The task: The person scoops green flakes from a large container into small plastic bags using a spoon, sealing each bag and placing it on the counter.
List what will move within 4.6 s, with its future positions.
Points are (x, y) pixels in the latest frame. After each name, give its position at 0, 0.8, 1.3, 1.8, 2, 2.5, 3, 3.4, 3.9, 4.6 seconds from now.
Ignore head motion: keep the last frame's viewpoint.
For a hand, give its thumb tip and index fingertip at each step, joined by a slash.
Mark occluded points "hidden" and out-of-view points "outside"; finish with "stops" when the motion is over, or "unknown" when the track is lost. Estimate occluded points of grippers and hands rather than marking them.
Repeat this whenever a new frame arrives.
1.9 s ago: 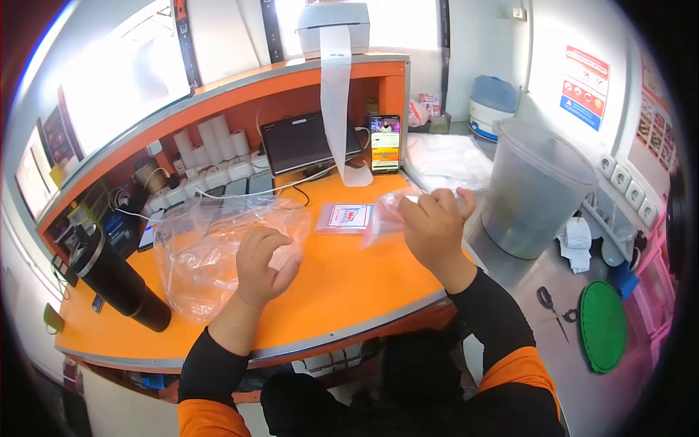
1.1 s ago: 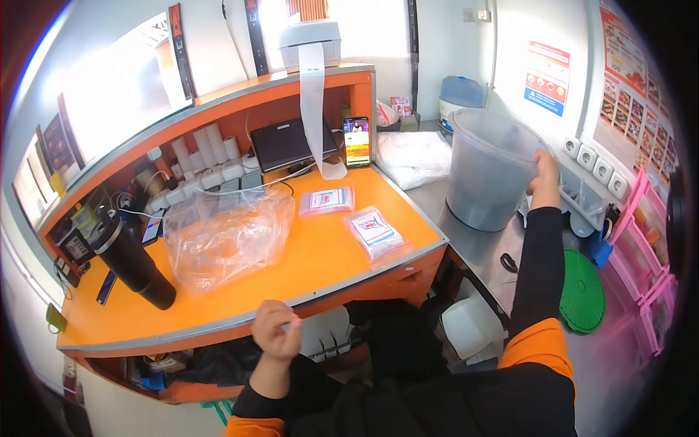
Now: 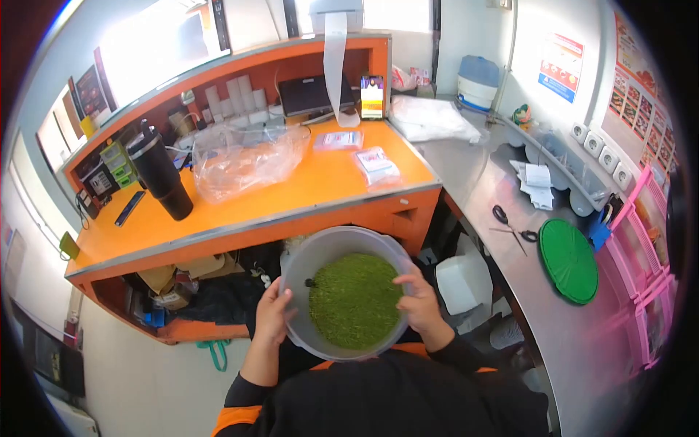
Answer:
large translucent container of green flakes: (349, 294) (351, 282) stops
small clear zip bag: hidden hidden hidden hidden hidden hidden (392, 171) (342, 251) (350, 281) (323, 291)
left hand: (290, 292)/(285, 277) (304, 278)/(296, 268) (296, 261)/(289, 249) (321, 349)/(334, 356) (314, 356)/(322, 361) (298, 357)/(297, 360) (316, 257)/(318, 245) (346, 268)/(347, 269) (347, 275)/(340, 282) (331, 307)/(337, 282)
right hand: (400, 305)/(394, 283) (402, 273)/(393, 257) (399, 197)/(394, 189) (382, 193)/(382, 184) (378, 187)/(380, 171) (388, 174)/(391, 172) (399, 162)/(397, 173) (344, 233)/(349, 232) (353, 278)/(354, 282) (346, 301)/(338, 296)

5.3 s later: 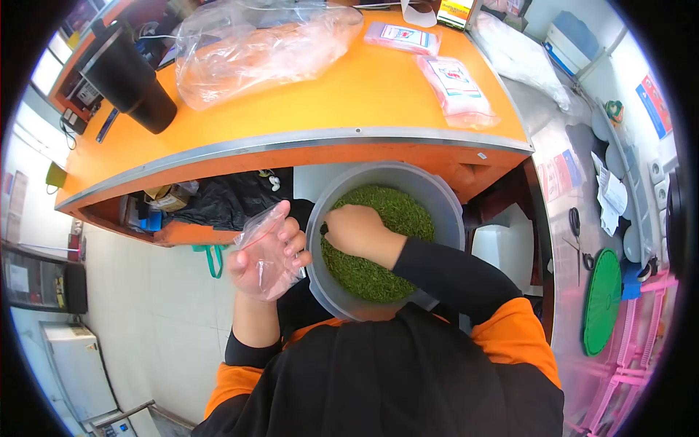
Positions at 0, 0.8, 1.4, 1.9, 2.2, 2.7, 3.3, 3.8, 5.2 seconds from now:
black spoon: (324, 228) (404, 207) (383, 238) (395, 228) (407, 239) (422, 239) (411, 237) hidden hidden
small clear zip bag: (268, 252) (282, 254) (292, 258) (296, 255) (314, 242) (359, 236) (371, 231) (371, 230) (382, 243)
left hand: (236, 257)/(289, 202) (272, 282)/(299, 208) (286, 288)/(309, 213) (294, 285)/(315, 213) (329, 278)/(325, 200) (375, 271)/(364, 199) (385, 251)/(372, 199) (388, 247)/(366, 203) (386, 251)/(381, 246)
right hand: (333, 235)/(336, 230) (435, 213)/(432, 200) (404, 246)/(412, 241) (419, 247)/(411, 230) (436, 256)/(430, 250) (449, 250)/(444, 246) (451, 253)/(446, 241) (389, 249)/(390, 238) (392, 247)/(388, 239)

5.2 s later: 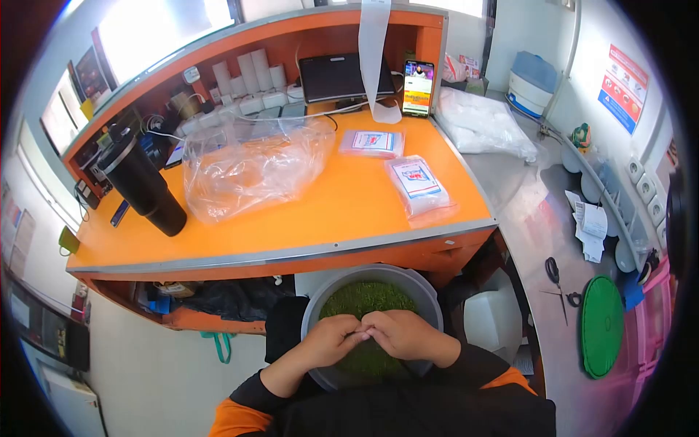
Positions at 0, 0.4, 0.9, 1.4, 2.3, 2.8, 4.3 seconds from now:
pack of small zip bags: (417, 186) (417, 186) (414, 178) (393, 194) (396, 194) (397, 202) (397, 202)
small clear zip bag: (363, 333) (264, 173) (254, 179) stops
small clear zip bag: hidden hidden hidden hidden (409, 224) (425, 271) (370, 353)
left hand: (367, 338)/(364, 335) (220, 172)/(217, 173) (320, 242)/(308, 223) (391, 236)/(389, 225) (404, 213)/(399, 206) (415, 269)/(409, 241) (377, 362)/(384, 334)
right hand: (370, 335)/(367, 329) (449, 222)/(448, 215) (436, 213)/(437, 205) (411, 237)/(411, 230) (416, 228)/(419, 223) (440, 276)/(442, 272) (388, 365)/(380, 359)

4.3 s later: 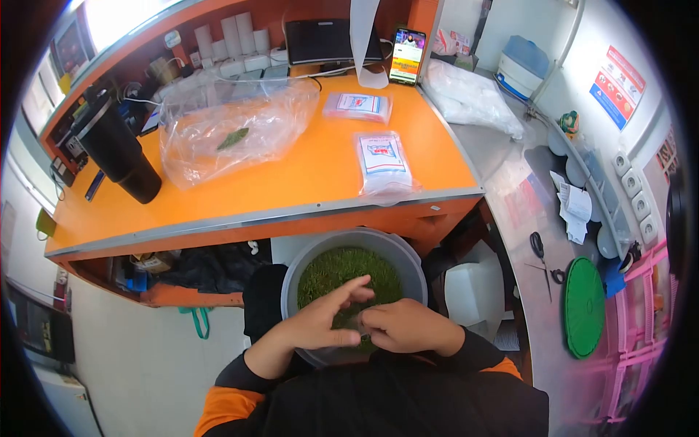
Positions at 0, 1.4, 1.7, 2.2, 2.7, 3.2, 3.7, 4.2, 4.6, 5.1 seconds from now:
black spoon: hidden (376, 301) (371, 322) (393, 305) (388, 289) (377, 300) (366, 310) stops
small clear zip bag: (356, 321) (278, 294) (302, 301) (340, 303) (350, 295) (344, 297) (360, 314) (341, 325) (215, 122) (221, 130)
left hand: (365, 331)/(371, 300) (308, 320)/(273, 251) (328, 332)/(291, 260) (358, 329)/(339, 275) (368, 312)/(346, 272) (363, 317)/(341, 279) (352, 316)/(349, 317) (338, 307)/(339, 302) (188, 119)/(174, 115) (277, 184)/(263, 163)
right hand: (375, 334)/(367, 327) (392, 313)/(394, 314) (392, 321)/(392, 322) (420, 308)/(411, 303) (420, 300)/(416, 292) (353, 319)/(351, 310) (380, 312)/(371, 293) (371, 301)/(365, 279) (399, 206)/(397, 199) (396, 200)/(397, 193)

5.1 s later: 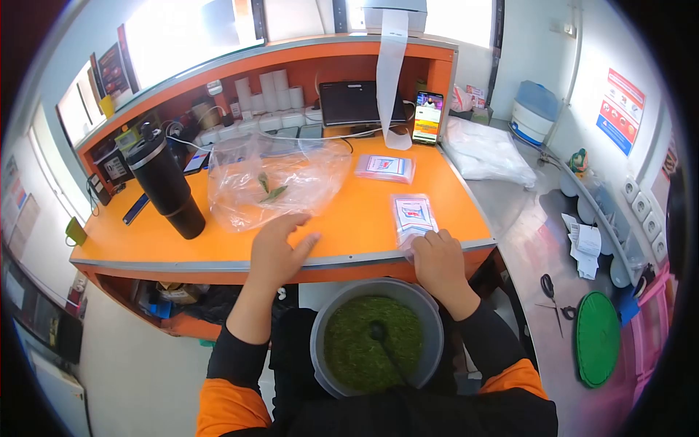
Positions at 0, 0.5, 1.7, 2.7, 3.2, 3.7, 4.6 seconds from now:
black spoon: (389, 351) (389, 351) (389, 351) (389, 351) (386, 330) (385, 338) (395, 326)
small clear zip bag: hidden (409, 242) (383, 336) (338, 324) (315, 321) (321, 321) (370, 330)
left hand: (318, 237)/(306, 218) (377, 317)/(377, 289) (387, 359)/(381, 356) (344, 350)/(354, 311) (322, 347)/(326, 294) (339, 346)/(323, 293) (384, 344)/(370, 306)
right hand: (416, 253)/(418, 247) (420, 234)/(429, 234) (391, 350)/(391, 351) (391, 349)/(394, 340) (402, 347)/(397, 334) (396, 349)/(394, 343) (433, 344)/(429, 336)

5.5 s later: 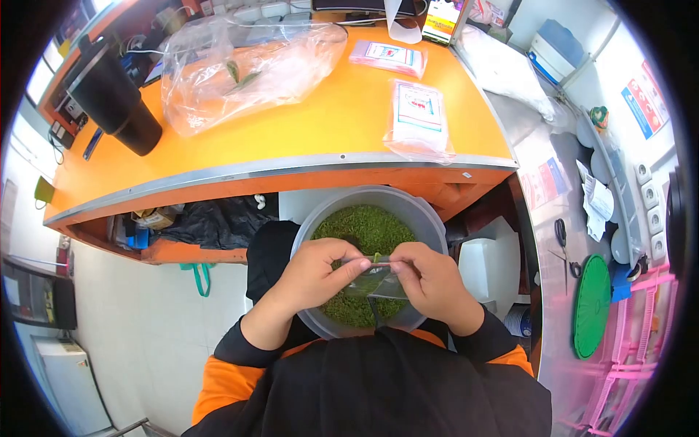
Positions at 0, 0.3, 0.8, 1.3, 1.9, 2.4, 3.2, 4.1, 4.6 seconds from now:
black spoon: (366, 288) (366, 288) (366, 288) (366, 288) (366, 288) (366, 288) (366, 288) (360, 280) (346, 285)
small clear zip bag: (372, 275) (382, 272) (371, 275) (382, 285) (205, 69) (232, 71) stops
small clear zip bag: (393, 288) (398, 288) (396, 293) (394, 299) (412, 279) (393, 284) (369, 275) (282, 255) (278, 259)
left hand: (370, 267)/(363, 261) (370, 270)/(365, 264) (372, 246)/(372, 234) (383, 277)/(379, 273) (187, 65)/(170, 57) (381, 298)/(384, 292) (364, 289)/(349, 287) (288, 284)/(296, 212) (301, 285)/(284, 219)
right hand: (395, 266)/(395, 258) (409, 260)/(412, 248) (398, 270)/(399, 253) (391, 273)/(386, 265) (412, 259)/(428, 253) (412, 242)/(426, 241) (386, 288)/(389, 285) (367, 303)/(379, 297) (352, 302)/(356, 288)

